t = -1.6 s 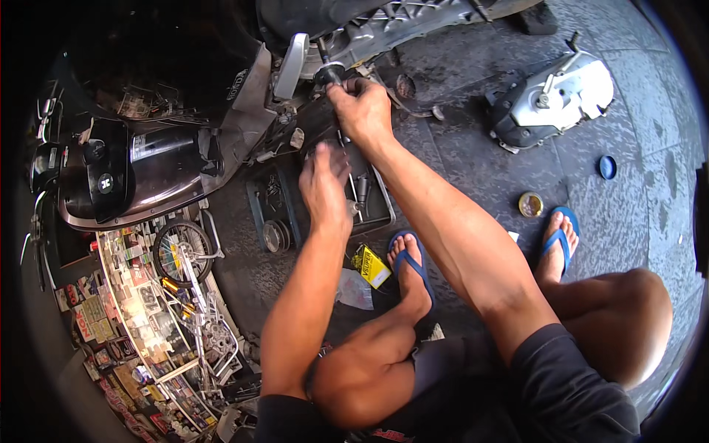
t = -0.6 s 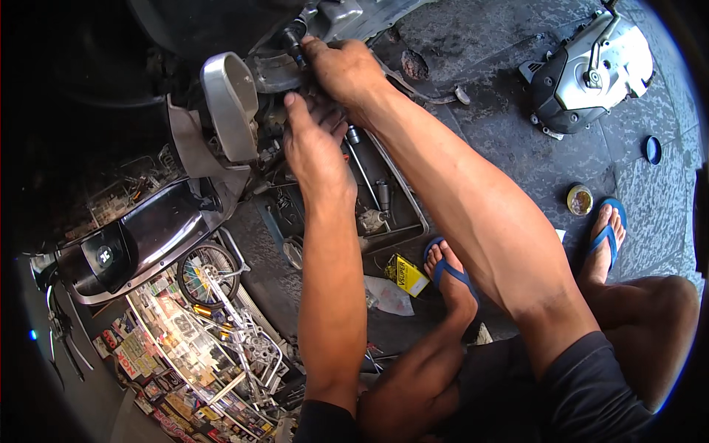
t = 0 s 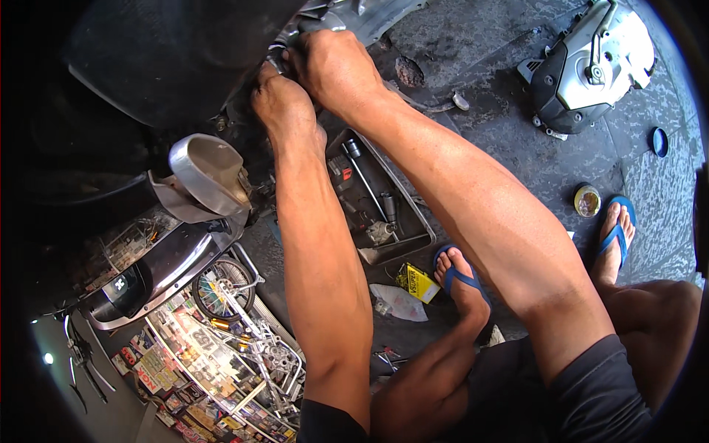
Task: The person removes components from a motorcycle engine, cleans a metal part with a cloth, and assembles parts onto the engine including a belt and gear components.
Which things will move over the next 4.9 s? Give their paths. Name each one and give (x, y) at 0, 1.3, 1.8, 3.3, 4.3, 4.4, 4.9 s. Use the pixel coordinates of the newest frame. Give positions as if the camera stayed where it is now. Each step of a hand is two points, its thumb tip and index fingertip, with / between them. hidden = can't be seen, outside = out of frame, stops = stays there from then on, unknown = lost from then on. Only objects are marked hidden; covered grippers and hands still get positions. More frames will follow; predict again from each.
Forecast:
left hand: (259, 60)/(287, 50) (255, 53)/(289, 48) (255, 57)/(281, 42) (265, 61)/(285, 48) (454, 223)/(445, 235) (476, 239)/(459, 241) (499, 226)/(477, 230)
right hand: (297, 56)/(304, 61) (287, 49)/(301, 56) (285, 47)/(303, 50) (304, 52)/(306, 51) (517, 162)/(523, 179) (537, 173)/(542, 190) (558, 239)/(562, 246)

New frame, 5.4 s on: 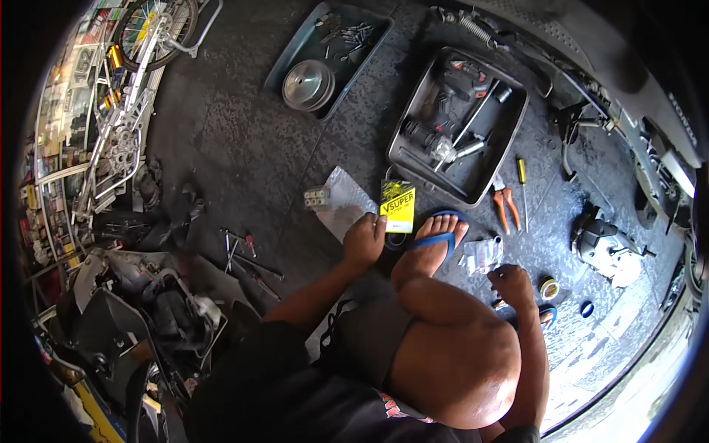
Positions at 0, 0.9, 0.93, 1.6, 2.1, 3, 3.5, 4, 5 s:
dark grey cloth: hidden outside outside (494, 154) (425, 31) outside outside outside hidden
metal snap ring pliers: hidden hidden hidden hidden hidden (477, 156) (498, 149) (557, 170) (569, 196)
left hand: (383, 219)/(375, 224) outside outside (494, 176)/(490, 115) (427, 26)/(416, 8) (338, 62)/(330, 56) (354, 32)/(353, 32) (538, 131)/(542, 129) (608, 53)/(594, 53)
right hand: (493, 273)/(495, 280) (494, 185)/(495, 185) (502, 168)/(500, 166) (495, 137)/(486, 146) (429, 32)/(431, 15) (484, 166)/(483, 172) (492, 156)/(494, 163) (543, 163)/(536, 164) (563, 203)/(555, 206)

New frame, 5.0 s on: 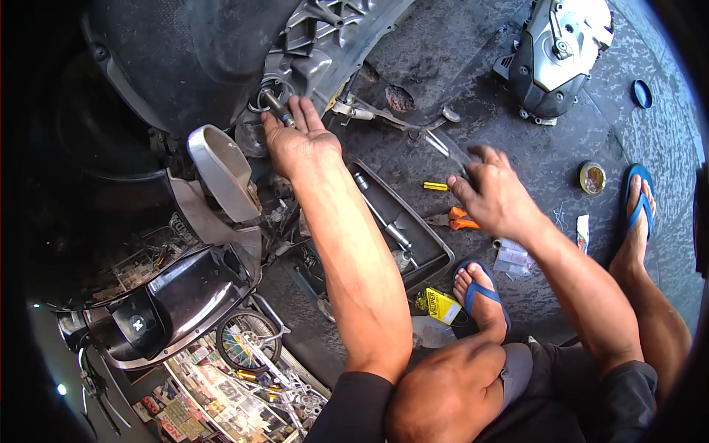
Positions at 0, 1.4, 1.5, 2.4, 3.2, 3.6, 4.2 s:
metal snap ring pliers: (456, 158) (302, 95) (302, 95) (291, 101) (278, 102) stops
left hand: (260, 113)/(278, 108) (254, 111)/(289, 88) (253, 110)/(287, 87) unknown
right hand: (456, 182)/(468, 179) (341, 151)/(339, 104) (340, 151)/(338, 104) (312, 153)/(329, 114) (280, 164)/(303, 123) (289, 166)/(305, 137) (295, 173)/(301, 136)

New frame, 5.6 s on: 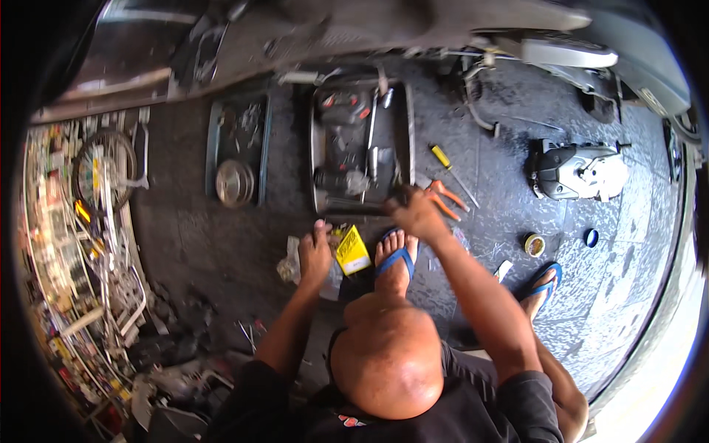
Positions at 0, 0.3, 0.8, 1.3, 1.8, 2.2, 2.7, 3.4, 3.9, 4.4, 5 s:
metal snap ring pliers: (399, 190) (389, 159) stops
bubble wrap pouch: (323, 275) (323, 275) (323, 275) (323, 275) (323, 275) (323, 275) (322, 261) (323, 262) (309, 268) (403, 256) (374, 236)
left hand: (319, 218)/(334, 227) (307, 236)/(317, 238) (336, 229)/(343, 240) (256, 184)/(258, 188) (241, 129)/(242, 135) (301, 189)/(300, 192) (319, 249)/(296, 284) (289, 237)/(263, 248) (328, 274)/(288, 266) (378, 225)/(378, 219) (351, 210)/(346, 216)
right hand: (393, 203)/(404, 193) (498, 221)/(500, 213) (506, 289)/(509, 289) (517, 245)/(519, 250) (505, 218)/(509, 220) (500, 218)/(504, 219) (457, 229)/(462, 225) (453, 277)/(457, 273) (425, 281)/(429, 271) (445, 251)/(430, 247) (493, 274)/(500, 280)

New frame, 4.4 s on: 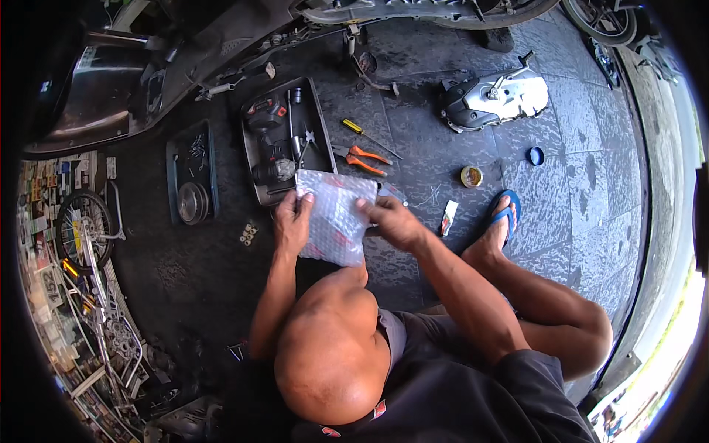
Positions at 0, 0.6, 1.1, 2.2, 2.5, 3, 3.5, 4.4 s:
bubble wrap pouch: (333, 217) (305, 207) (300, 190) (404, 147) (401, 149) (404, 154) (405, 147) (411, 140)
small white grease sachet: (449, 217) (449, 214) (408, 224) stops
yellow-handled screwdriver: (364, 134) (364, 134) (363, 135) (440, 150) (424, 132) (427, 169) (422, 148) (437, 187)
left hand: (304, 195)/(306, 193) (279, 189)/(279, 199) (274, 171)/(274, 181) (413, 111)/(404, 116) (414, 111)/(404, 116) (408, 117)/(404, 117) (408, 112)/(402, 114) (415, 128)/(408, 118)
right hand: (363, 194)/(355, 202) (445, 225)/(457, 231) (392, 152)/(397, 148) (460, 146)/(441, 139) (435, 152)/(429, 137) (434, 177)/(433, 176) (439, 162)/(430, 159) (446, 186)/(451, 181)

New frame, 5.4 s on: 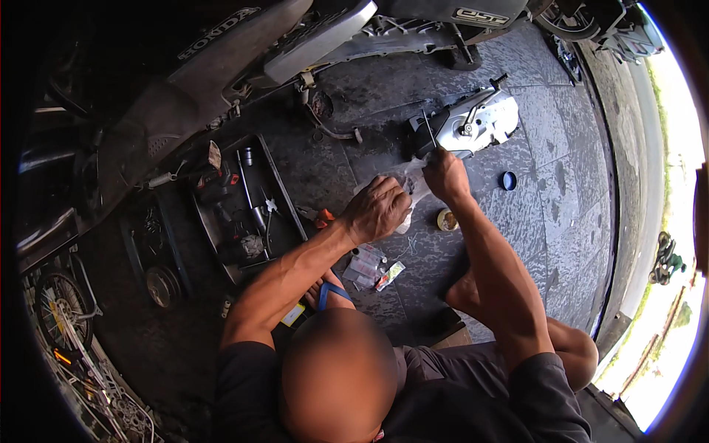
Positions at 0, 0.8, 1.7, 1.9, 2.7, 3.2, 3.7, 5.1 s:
bubble wrap pouch: (405, 188) (398, 189) (368, 194) (385, 194) stops
yellow-handled screwdriver: (432, 137) (436, 156) (487, 176) (428, 187) (396, 250) (402, 255) (408, 261) (408, 261)
round metal variator pulley: hidden (390, 183) (437, 188) (388, 199) (379, 203) stops
pack of roller weights: (227, 308) (227, 308) (227, 308) (227, 308) (227, 308) (227, 308) (227, 308) (306, 274)
left hand: (405, 211)/(403, 205) (355, 173)/(369, 178) (349, 162)/(345, 183) (361, 164)/(354, 177) (318, 276)/(319, 277) (340, 277)/(334, 275) (238, 268)/(245, 276) (296, 281)/(302, 275)
right hand: (426, 161)/(430, 161) (419, 172)/(412, 175) (456, 193)/(455, 196) (411, 202)/(412, 206) (405, 257)/(406, 248) (375, 255)/(378, 240) (400, 206)/(399, 193) (316, 297)/(314, 287)

